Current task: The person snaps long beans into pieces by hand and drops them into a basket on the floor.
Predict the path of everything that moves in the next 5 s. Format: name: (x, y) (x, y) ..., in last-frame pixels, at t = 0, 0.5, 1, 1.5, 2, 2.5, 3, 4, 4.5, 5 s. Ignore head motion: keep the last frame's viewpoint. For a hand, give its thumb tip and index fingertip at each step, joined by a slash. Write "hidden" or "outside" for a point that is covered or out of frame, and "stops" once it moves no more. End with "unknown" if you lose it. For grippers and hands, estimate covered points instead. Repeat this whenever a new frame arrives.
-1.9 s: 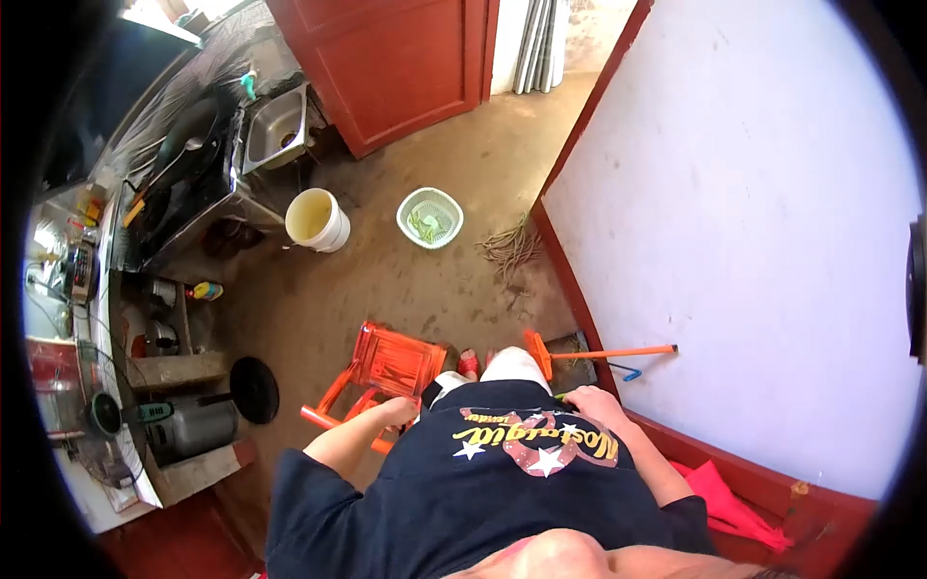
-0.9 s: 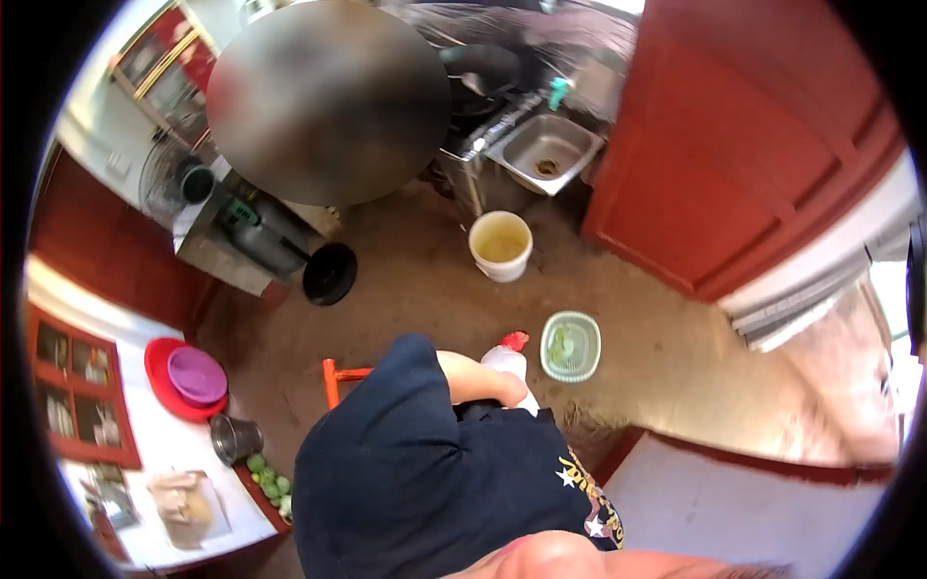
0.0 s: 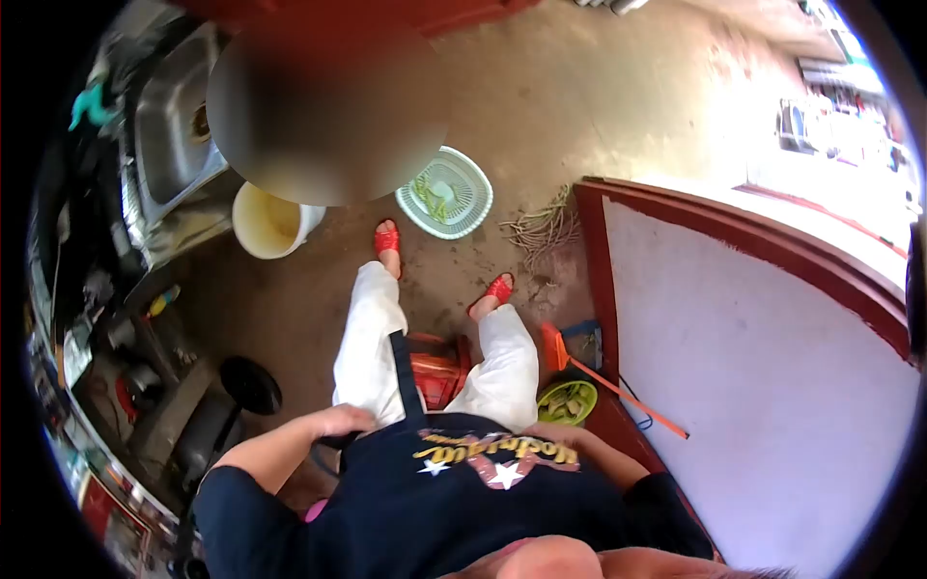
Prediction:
light blue plastic basket: (446, 193) (446, 193) (450, 196) (461, 204) stops
purple long bean: hidden hidden hidden (545, 280) (539, 257) (549, 270) (530, 273) (530, 276) (527, 274) hidden
left hand: (374, 428)/(376, 429) (467, 264)/(465, 258) (459, 240)/(461, 236) (522, 279)/(517, 277) (533, 275)/(535, 275) (532, 276)/(533, 279) (521, 266)/(521, 270) (517, 270)/(516, 274) (521, 276)/(521, 279) (520, 263)/(519, 265)
right hand: (523, 442)/(519, 446) (543, 294)/(542, 292) (531, 281)/(532, 282) (541, 294)/(540, 293) (527, 284)/(524, 281) (544, 280)/(545, 276) (540, 279)/(538, 278) (541, 277)/(539, 277) (533, 276)/(532, 276) (541, 262)/(544, 264)

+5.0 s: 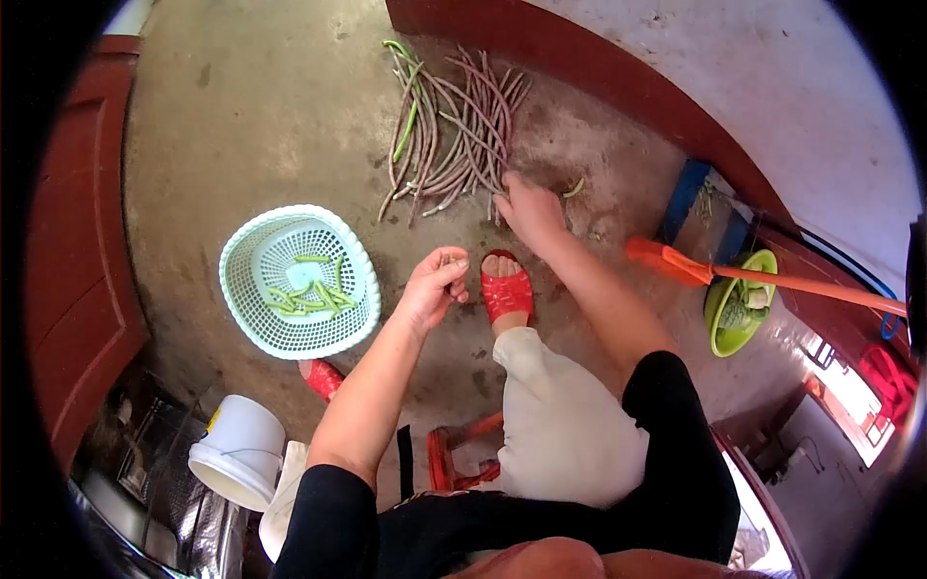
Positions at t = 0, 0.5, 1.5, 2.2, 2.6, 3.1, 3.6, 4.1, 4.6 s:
purple long bean: (497, 203) (449, 242) (487, 234) (482, 263) hidden hidden hidden hidden hidden
purple long bean: hidden hidden hidden hidden hidden (522, 162) (508, 205) (503, 234) (484, 238)
left hand: (456, 256)/(463, 259) (452, 239)/(461, 238) (476, 270)/(481, 276) (485, 273)/(486, 282) (355, 256)/(354, 245) (461, 228)/(469, 224) (482, 250)/(490, 253) (429, 242)/(436, 244) (471, 254)/(475, 263)
right hand: (500, 195)/(512, 189) (475, 268)/(477, 261) (497, 223)/(491, 224) (485, 258)/(491, 262) (525, 196)/(533, 178) (518, 196)/(513, 195) (513, 197)/(506, 197) (503, 235)/(503, 231) (497, 231)/(493, 226)

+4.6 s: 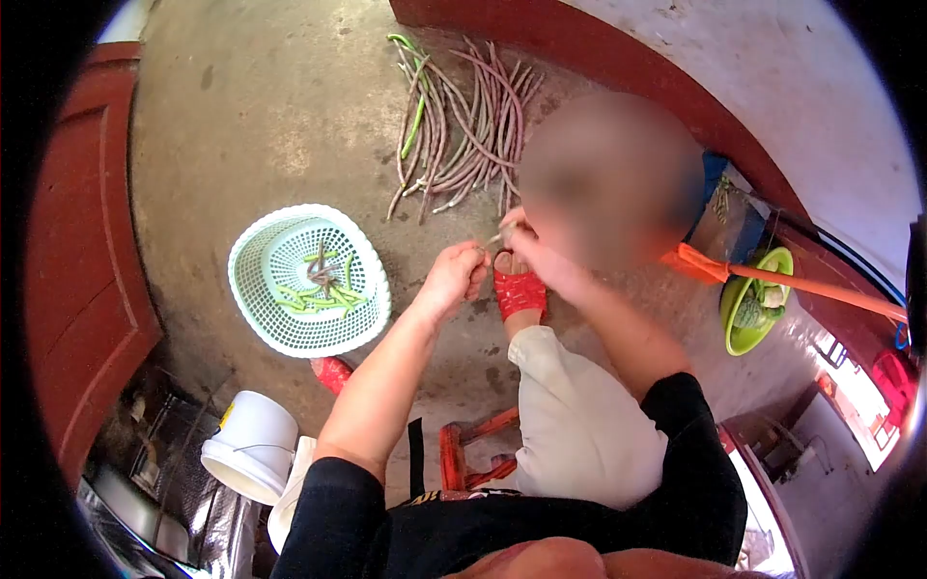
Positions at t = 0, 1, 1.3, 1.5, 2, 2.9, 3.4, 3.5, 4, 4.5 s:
purple long bean: (469, 133) (469, 133) (473, 133) (459, 167) (484, 190) (509, 233) (496, 255) (493, 260) (489, 254) hidden
left hand: (482, 254)/(487, 263) (486, 258)/(483, 255) (473, 239)/(478, 243) (470, 201)/(481, 199) (487, 226)/(493, 225) (493, 240)/(499, 249) (478, 247)/(482, 254) (493, 252)/(496, 258) (494, 255)/(493, 262) (342, 260)/(333, 248)
right hand: (508, 231)/(504, 225) (544, 205)/(545, 198) (524, 179)/(524, 170) (507, 224)/(508, 214) (546, 224)/(542, 213) (523, 205)/(514, 201) (511, 244)/(508, 237) (506, 254)/(500, 248) (505, 253)/(506, 249) (521, 175)/(529, 162)

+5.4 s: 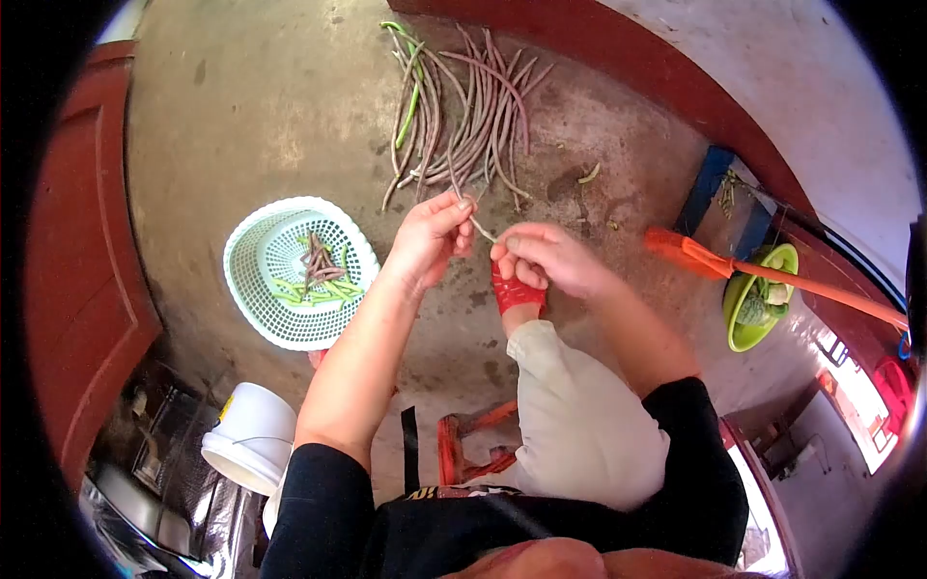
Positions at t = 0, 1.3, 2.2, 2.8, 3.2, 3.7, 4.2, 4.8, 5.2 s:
purple long bean: (459, 195) (522, 194) (525, 200) (533, 212) (539, 208) (546, 218) (514, 238) (499, 234) (500, 213)
left hand: (468, 202)/(470, 210) (490, 246)/(491, 234) (494, 255)/(496, 257) (438, 212)/(450, 217) (510, 232)/(508, 230) (528, 236)/(539, 236) (497, 231)/(503, 241) (490, 221)/(496, 229) (498, 213)/(501, 224)
right hand: (509, 249)/(501, 258) (546, 153)/(526, 156) (549, 173)/(539, 175) (552, 193)/(542, 195) (553, 198)/(545, 200) (544, 221)/(538, 218) (535, 223)/(527, 220) (522, 221)/(525, 213) (507, 205)/(508, 205)

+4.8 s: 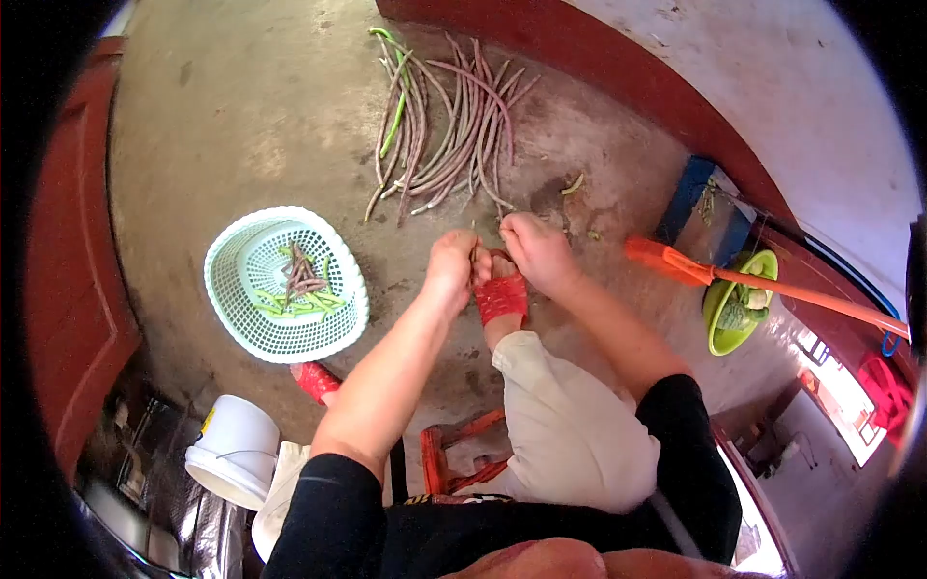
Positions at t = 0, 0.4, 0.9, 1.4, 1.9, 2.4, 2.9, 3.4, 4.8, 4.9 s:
purple long bean: (484, 246) (485, 225) hidden hidden hidden hidden hidden hidden hidden hidden
purple long bean: (491, 91) (491, 91) (491, 91) (503, 167) (506, 207) (519, 208) (516, 217) (489, 231) hidden hidden
left hand: (475, 233)/(481, 241) (484, 226)/(487, 236) (458, 228)/(466, 219) (473, 203)/(485, 209) (476, 253)/(485, 263) (487, 240)/(497, 246) (464, 233)/(472, 237) (479, 236)/(482, 246) (340, 252)/(332, 243) (310, 267)/(303, 250)
right hand: (507, 233)/(510, 225) (493, 217)/(493, 217) (523, 147)/(530, 127) (501, 195)/(506, 199) (523, 178)/(512, 186) (517, 201)/(512, 209) (544, 191)/(535, 192) (507, 219)/(498, 213) (522, 232)/(524, 216) (520, 230)/(520, 212)

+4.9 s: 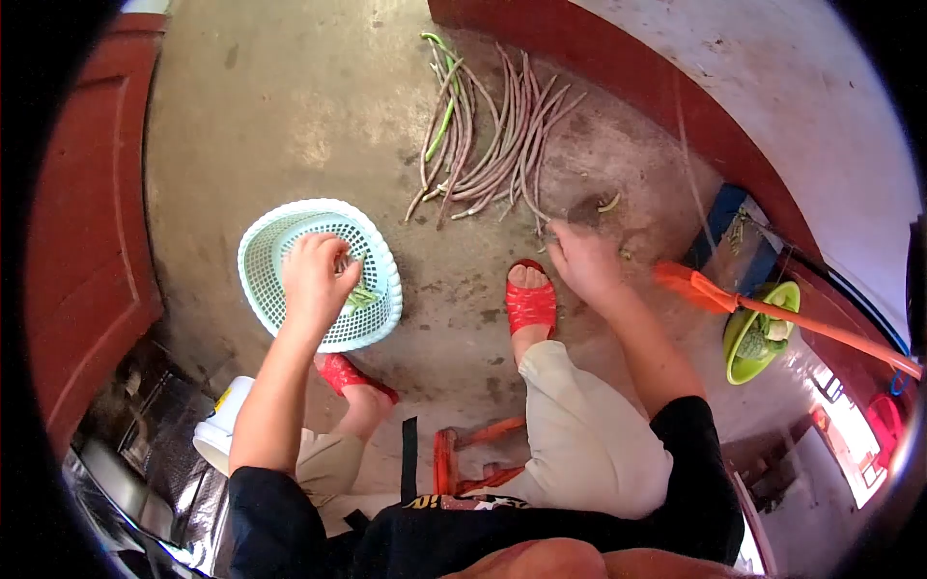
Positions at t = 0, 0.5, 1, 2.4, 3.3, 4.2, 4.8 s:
green long bean: (452, 98) (452, 109) (491, 162) (568, 232) (541, 258) (525, 281) (398, 249)
left hand: (350, 260)/(345, 243) (448, 148)/(442, 150) (509, 200)/(513, 204) (504, 235)/(511, 242) (524, 275)/(528, 278) (516, 286)/(523, 271) (405, 252)/(399, 233)
right hand: (557, 244)/(559, 226) (536, 253)/(536, 241) (528, 230)/(531, 224) (552, 244)/(544, 240) (559, 250)/(549, 246) (536, 286)/(530, 277) (560, 271)/(564, 264)

